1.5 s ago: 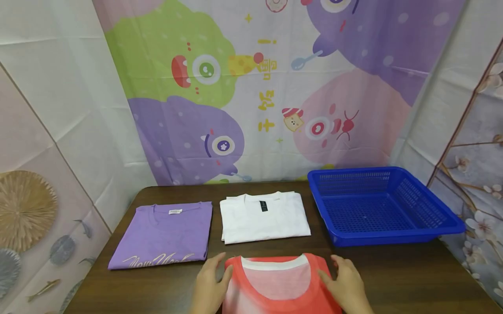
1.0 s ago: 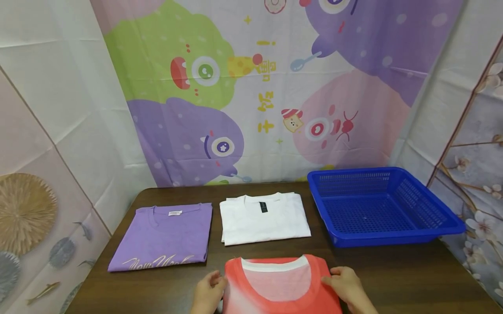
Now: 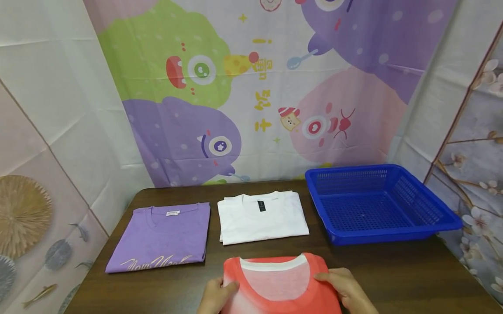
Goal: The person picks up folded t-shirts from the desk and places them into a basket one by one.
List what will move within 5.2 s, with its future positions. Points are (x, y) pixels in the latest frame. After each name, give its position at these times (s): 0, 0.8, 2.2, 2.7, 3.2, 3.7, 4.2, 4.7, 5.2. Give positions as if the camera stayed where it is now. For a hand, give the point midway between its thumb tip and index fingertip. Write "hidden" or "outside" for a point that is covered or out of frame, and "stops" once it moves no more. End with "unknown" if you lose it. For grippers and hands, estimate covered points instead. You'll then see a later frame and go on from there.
red and white t-shirt: (279, 295) (280, 293) (287, 290) (302, 287) (323, 280) (351, 268) (373, 252) (390, 232) (397, 214)
left hand: (233, 277) (237, 269) (244, 270) (257, 268) (275, 261) (297, 255) (313, 241) (325, 220) (335, 202)
right hand: (308, 274) (307, 268) (319, 267) (333, 264) (356, 256) (382, 245) (409, 228) (423, 210) (437, 194)

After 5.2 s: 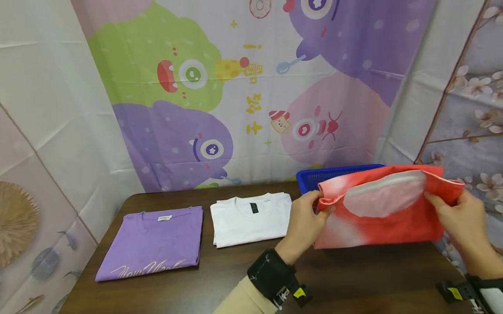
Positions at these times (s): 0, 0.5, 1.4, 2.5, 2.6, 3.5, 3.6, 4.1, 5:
red and white t-shirt: (384, 210) (382, 195) (383, 198) (379, 209) (379, 208) (355, 208) stops
left hand: (326, 200) (326, 184) (335, 190) (332, 211) (332, 210) (307, 218) (304, 220) (304, 225) (298, 243)
right hand: (419, 190) (420, 176) (416, 186) (413, 211) (411, 211) (385, 201) (382, 198) (375, 196) (339, 211)

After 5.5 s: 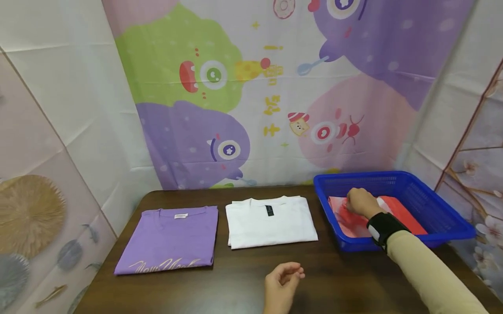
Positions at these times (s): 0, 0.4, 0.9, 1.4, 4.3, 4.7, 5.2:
left hand: (297, 262) (295, 269) (286, 272) (275, 272) (270, 274) (262, 264) (246, 251)
right hand: (344, 205) (345, 208) (336, 203) (331, 201) (360, 191) (342, 193) (302, 211)

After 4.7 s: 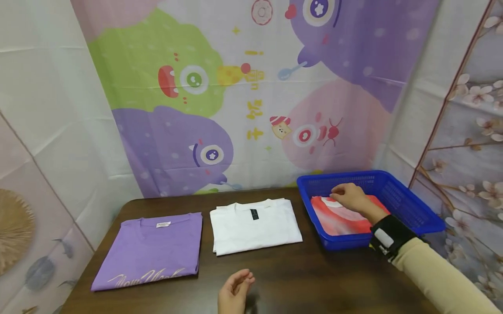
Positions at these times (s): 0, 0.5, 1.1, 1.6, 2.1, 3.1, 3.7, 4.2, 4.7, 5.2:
white t-shirt: (255, 227) (255, 227) (255, 227) (256, 226) (256, 226) (265, 269) (271, 282) (271, 281) (274, 290) (274, 291)
left hand: (246, 269) (230, 256) (212, 245) (213, 237) (218, 241) (220, 289) (221, 300) (221, 277) (219, 283) (223, 276)
right hand: (323, 193) (285, 213) (299, 229) (291, 229) (292, 232) (307, 277) (313, 285) (308, 262) (310, 271) (307, 264)

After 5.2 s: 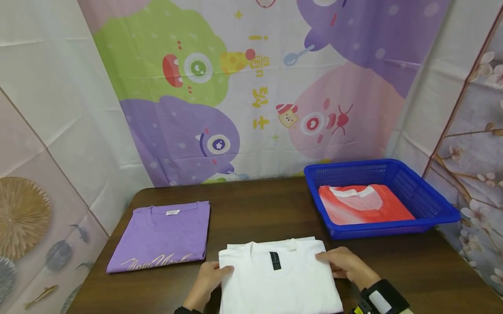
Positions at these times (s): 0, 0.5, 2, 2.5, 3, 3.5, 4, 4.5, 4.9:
white t-shirt: (278, 279) (278, 278) (282, 277) (286, 276) (293, 270) (304, 260) (323, 244) (344, 226) (359, 210)
left hand: (230, 263) (231, 258) (235, 252) (239, 253) (244, 249) (253, 238) (267, 224) (286, 209) (299, 198)
right hand: (313, 253) (307, 252) (316, 251) (324, 251) (331, 246) (344, 238) (363, 224) (387, 207) (405, 192)

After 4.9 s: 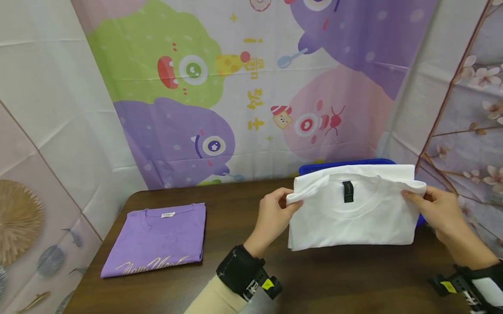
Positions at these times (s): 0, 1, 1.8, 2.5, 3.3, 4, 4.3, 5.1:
white t-shirt: (354, 208) (386, 181) (388, 188) (384, 195) (376, 199) (362, 198) (359, 197) (357, 198)
left hand: (295, 197) (330, 177) (337, 185) (337, 196) (319, 200) (298, 214) (295, 224) (286, 247)
right hand: (397, 189) (427, 165) (423, 171) (419, 186) (414, 193) (392, 187) (391, 187) (388, 193)

